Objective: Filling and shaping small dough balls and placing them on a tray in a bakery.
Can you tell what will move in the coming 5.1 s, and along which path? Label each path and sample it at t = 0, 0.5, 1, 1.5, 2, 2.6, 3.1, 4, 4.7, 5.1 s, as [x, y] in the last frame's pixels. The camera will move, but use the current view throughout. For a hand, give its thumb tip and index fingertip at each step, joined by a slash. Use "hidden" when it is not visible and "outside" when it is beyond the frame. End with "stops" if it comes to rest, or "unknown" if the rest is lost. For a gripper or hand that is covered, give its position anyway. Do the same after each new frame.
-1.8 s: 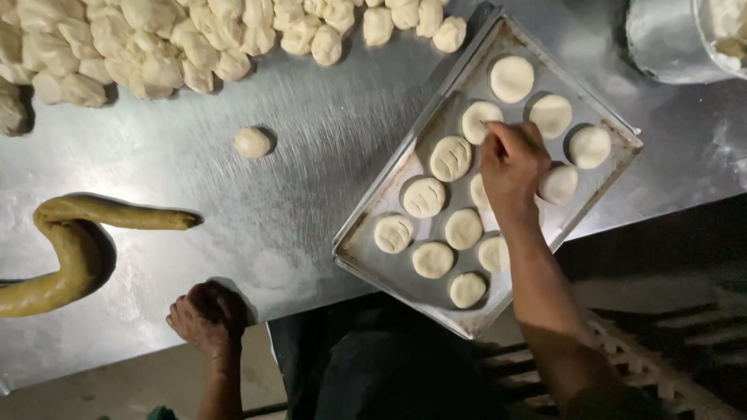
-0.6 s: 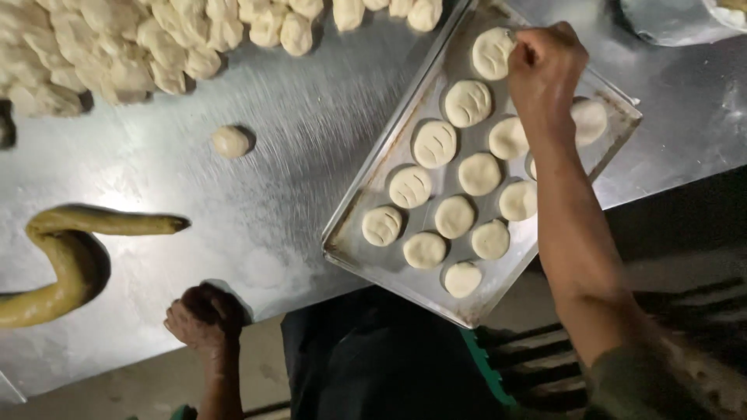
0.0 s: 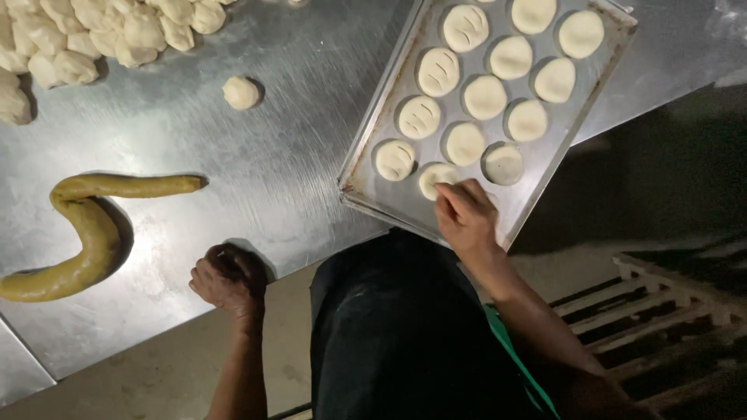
small razor blade: [437, 186] [448, 179] [470, 134] [489, 79] [521, 44] [547, 7] outside [475, 217] [501, 166] [521, 145]
left hand: [234, 250]/[222, 248] [230, 250]/[220, 247] [227, 259]/[217, 260] [222, 261]/[214, 265] [226, 271]/[216, 272] [219, 272]/[212, 277] [226, 280]/[216, 284] [221, 260]/[215, 256] [221, 254]/[218, 258] [222, 254]/[216, 258]
right hand: [439, 192]/[437, 182] [453, 183]/[451, 175] [471, 151]/[468, 143] [484, 111]/[482, 101] [508, 79]/[506, 69] [532, 45]/[528, 37] [553, 9]/outside [472, 217]/[471, 208] [494, 174]/[491, 164] [513, 155]/[512, 146]

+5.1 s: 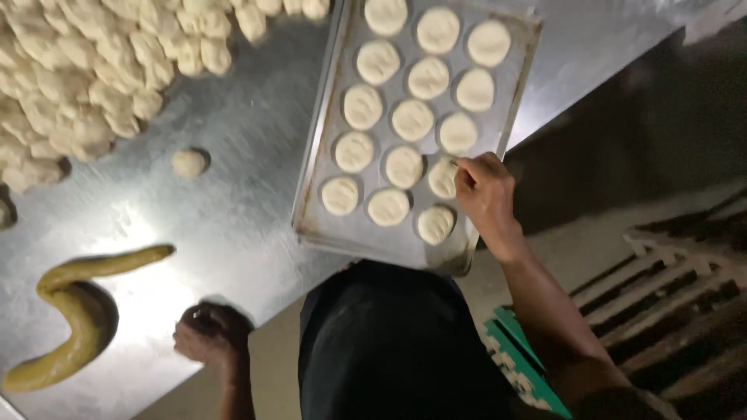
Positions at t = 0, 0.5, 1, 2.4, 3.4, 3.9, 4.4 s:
small razor blade: [454, 162] [468, 116] [486, 76] hidden [158, 147] stops
left hand: [208, 304]/[203, 309] [211, 305]/[204, 311] [202, 317]/[202, 323] [200, 311]/[184, 314] [244, 335]/[260, 334] [191, 25]/[277, 141] outside
right hand: [464, 165]/[461, 158] [476, 129]/[474, 120] [490, 93]/[487, 85] [345, 102]/[341, 93] [176, 268]/[165, 258] [107, 335]/[97, 332] outside

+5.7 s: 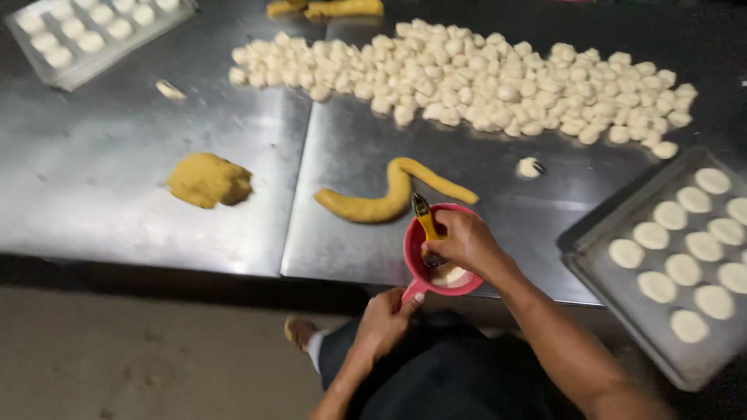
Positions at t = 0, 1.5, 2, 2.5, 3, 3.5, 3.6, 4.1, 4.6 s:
red plastic dipper: [447, 250] [536, 244] [538, 233] [533, 232] [518, 226] [519, 226] [525, 224] [542, 190] [520, 167]
yellow-handled pastry brush: [430, 231] [552, 255] [577, 265] outside [596, 244] outside outside outside outside
left hand: [418, 295]/[410, 305] [505, 285]/[493, 292] [504, 283]/[494, 299] [514, 284]/[511, 304] [503, 283]/[503, 296] [505, 285]/[504, 294] [512, 281]/[511, 295] [520, 241]/[514, 262] [484, 212]/[477, 230]
right hand: [426, 248]/[437, 231] [551, 255]/[553, 241] [602, 265]/[604, 259] outside [642, 247]/[650, 239] outside outside outside outside

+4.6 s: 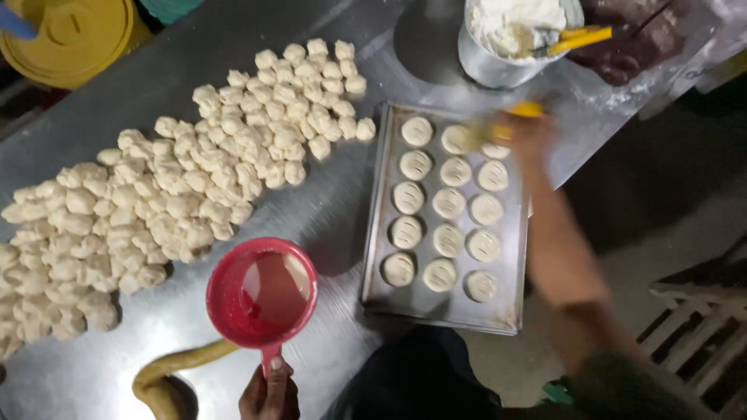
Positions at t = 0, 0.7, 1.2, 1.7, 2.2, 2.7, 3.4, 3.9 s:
red plastic dipper: [261, 293] [236, 296] [229, 314] [252, 340] [304, 419] outside outside outside
yellow-handled pastry brush: [504, 124] [557, 161] [502, 177] [431, 218] [390, 313] [609, 322] outside outside
left hand: [277, 360]/[292, 373] [265, 366]/[278, 375] [261, 373]/[274, 387] [269, 386]/[280, 398] outside outside outside [42, 403]/[65, 401]
right hand: [529, 113]/[513, 105] [460, 146]/[465, 142] [509, 174]/[509, 172] [432, 214]/[437, 204] [368, 276]/[376, 268] [598, 321]/[617, 319] outside outside

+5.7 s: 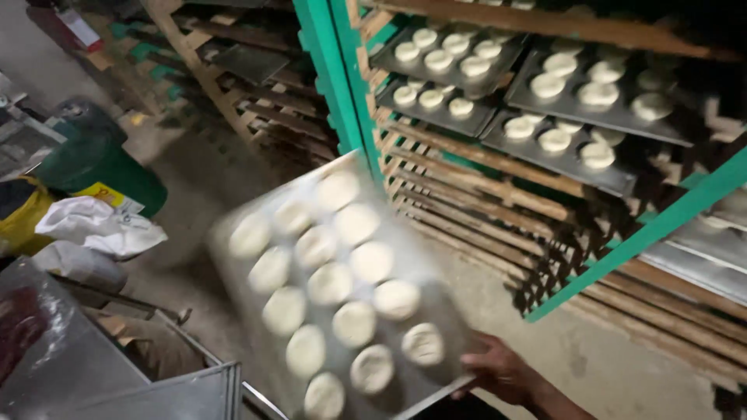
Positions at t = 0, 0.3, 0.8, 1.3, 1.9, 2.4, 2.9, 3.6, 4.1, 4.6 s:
metal baking tray of dough rounds: [336, 292] [454, 105] outside hidden hidden hidden hidden hidden hidden hidden
left hand: [334, 387]/[336, 382] [344, 242]/[350, 231] unknown
right hand: [462, 361]/[439, 333] [537, 240]/[527, 216] [544, 80]/[547, 61] [435, 182]/[426, 190] outside outside outside outside outside outside

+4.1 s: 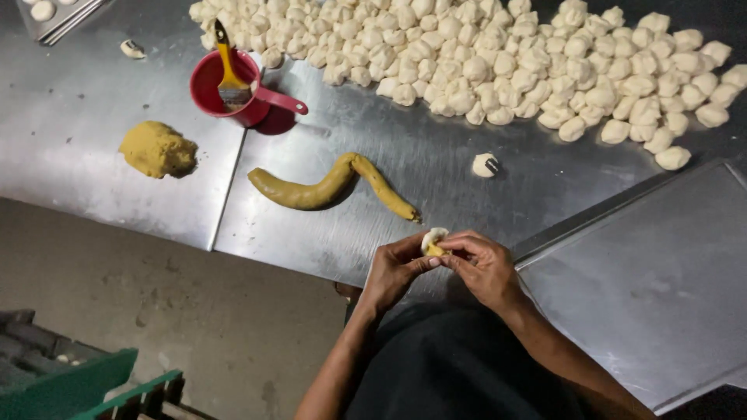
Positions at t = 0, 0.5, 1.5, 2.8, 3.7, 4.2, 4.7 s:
small white dough piece: [434, 241] [427, 247] hidden [711, 243] [725, 239] stops
small white dough piece: hidden hidden hidden [402, 159] [358, 206] [284, 248] [369, 225]
left hand: [436, 260]/[434, 233] [432, 256]/[428, 235] [347, 231]/[362, 218] [395, 161]/[396, 154] [360, 200]/[360, 186] [287, 247]/[290, 241] [368, 240]/[377, 221]
right hand: [447, 256]/[440, 241] [445, 265]/[431, 236] [443, 220]/[486, 217] [686, 251]/[709, 247] [647, 226]/[646, 228] [394, 223]/[401, 210] [428, 234]/[428, 225]

